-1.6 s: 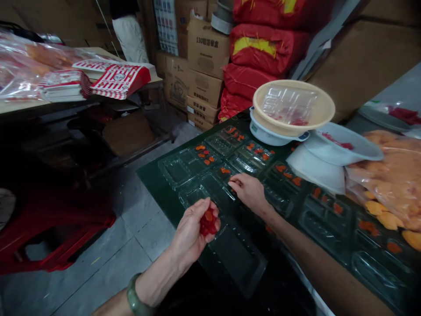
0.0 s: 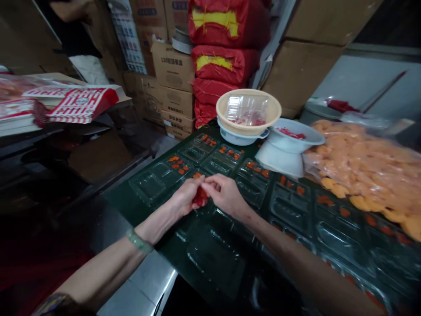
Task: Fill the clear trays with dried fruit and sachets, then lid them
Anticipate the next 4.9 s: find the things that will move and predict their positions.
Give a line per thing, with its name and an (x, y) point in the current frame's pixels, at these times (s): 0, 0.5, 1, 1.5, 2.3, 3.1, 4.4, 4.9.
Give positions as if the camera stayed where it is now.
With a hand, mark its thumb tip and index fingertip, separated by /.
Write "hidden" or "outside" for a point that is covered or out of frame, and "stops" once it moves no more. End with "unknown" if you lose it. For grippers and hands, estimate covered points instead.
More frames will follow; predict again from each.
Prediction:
handful of red dried fruit: (200, 197) (235, 206) (230, 206) (258, 233) (272, 266) (227, 252) outside (353, 278)
left hand: (207, 175)/(210, 187) (237, 182)/(241, 194) (244, 193)/(242, 196) (264, 209)/(269, 226) (291, 279)/(284, 266) (236, 246)/(230, 239) outside (360, 266)/(370, 278)
right hand: (208, 183)/(206, 183) (238, 198)/(234, 200) (261, 167)/(258, 166) (280, 211)/(278, 212) (295, 289)/(284, 285) (238, 215)/(237, 217) outside (345, 207)/(342, 207)

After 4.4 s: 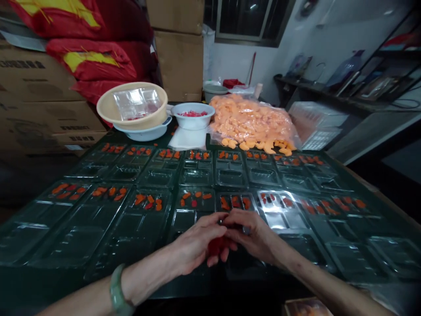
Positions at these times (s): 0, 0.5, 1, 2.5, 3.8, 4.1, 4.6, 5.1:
handful of red dried fruit: (216, 246) (214, 202) (208, 188) hidden (252, 178) (254, 180) (258, 185) (262, 190)
left hand: (229, 227)/(233, 221) (217, 191)/(221, 195) (216, 173)/(220, 175) (255, 173)/(256, 175) (258, 172)/(258, 171) (264, 174)/(264, 174) (265, 188)/(269, 183) (269, 185)/(263, 186)
right hand: (225, 233)/(223, 236) (230, 157)/(230, 157) (217, 161)/(218, 156) (253, 180)/(253, 182) (288, 156)/(288, 158) (274, 168)/(272, 167) (335, 179)/(337, 180) (327, 203)/(326, 205)

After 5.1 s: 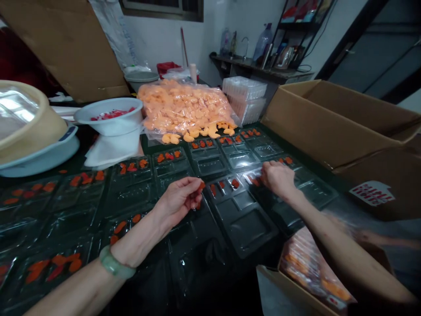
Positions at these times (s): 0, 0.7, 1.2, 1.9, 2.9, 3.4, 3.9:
handful of red dried fruit: (199, 189) (206, 192) (210, 194) hidden hidden hidden hidden
left hand: (204, 182)/(200, 184) (223, 198)/(216, 206) (204, 184)/(212, 186) (253, 177)/(249, 189) (211, 176)/(210, 178) (193, 176)/(193, 178) (187, 179)/(187, 180)
right hand: (264, 172)/(264, 174) (223, 208)/(224, 207) (224, 189)/(221, 189) (294, 160)/(291, 163) (265, 133)/(261, 130) (261, 128)/(259, 126) (256, 132)/(255, 133)

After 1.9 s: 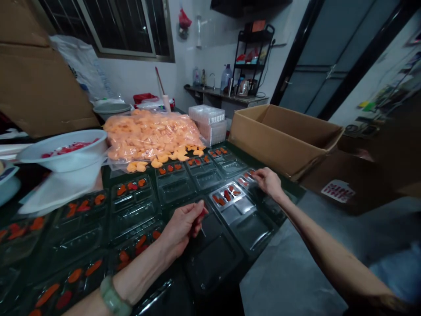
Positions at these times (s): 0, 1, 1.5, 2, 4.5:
left hand: (206, 202)/(205, 214) (166, 206)/(167, 209) (146, 209)/(147, 211) (138, 214)/(140, 215) outside
right hand: (254, 176)/(253, 178) (228, 153)/(225, 149) (226, 148)/(225, 145) (223, 152)/(222, 153) unknown

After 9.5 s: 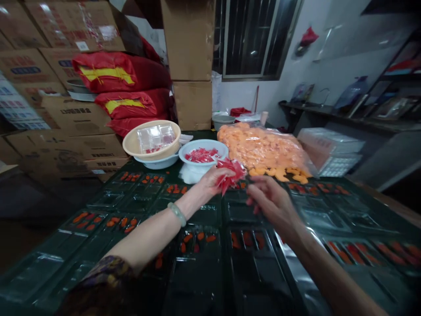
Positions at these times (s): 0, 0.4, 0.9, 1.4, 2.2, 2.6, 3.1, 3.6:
bunch of red sachets: (230, 173) (272, 226) (293, 218) (302, 210) (304, 209) (305, 208) (300, 216) (289, 211)
red sachet: hidden hidden (371, 200) (358, 193) hidden hidden (358, 201) (358, 201)
red sachet: hidden hidden hidden hidden (347, 193) (337, 194) (340, 199) (340, 199)
red sachet: hidden hidden hidden hidden hidden hidden (317, 214) (321, 199)
left hand: (238, 180)/(238, 177) (279, 225)/(277, 223) (297, 217)/(302, 218) (309, 211)/(313, 212) unknown
right hand: (252, 189)/(252, 186) (323, 241)/(317, 247) (376, 197)/(376, 202) (356, 195)/(358, 193) (355, 196)/(354, 204) (339, 189)/(347, 194) (331, 214)/(338, 230) (320, 196)/(332, 201)

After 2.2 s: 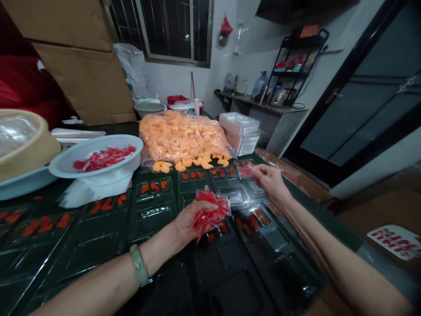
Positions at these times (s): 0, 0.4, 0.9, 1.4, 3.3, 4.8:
bunch of red sachets: (201, 205) (202, 203) (192, 217) (184, 214) (130, 235) (116, 232)
red sachet: hidden hidden (213, 205) (229, 182) stops
right hand: (243, 176)/(244, 183) (241, 170)/(245, 173) (219, 204)/(228, 216) (228, 180)/(235, 183) (204, 184)/(206, 186) (174, 189)/(177, 192)

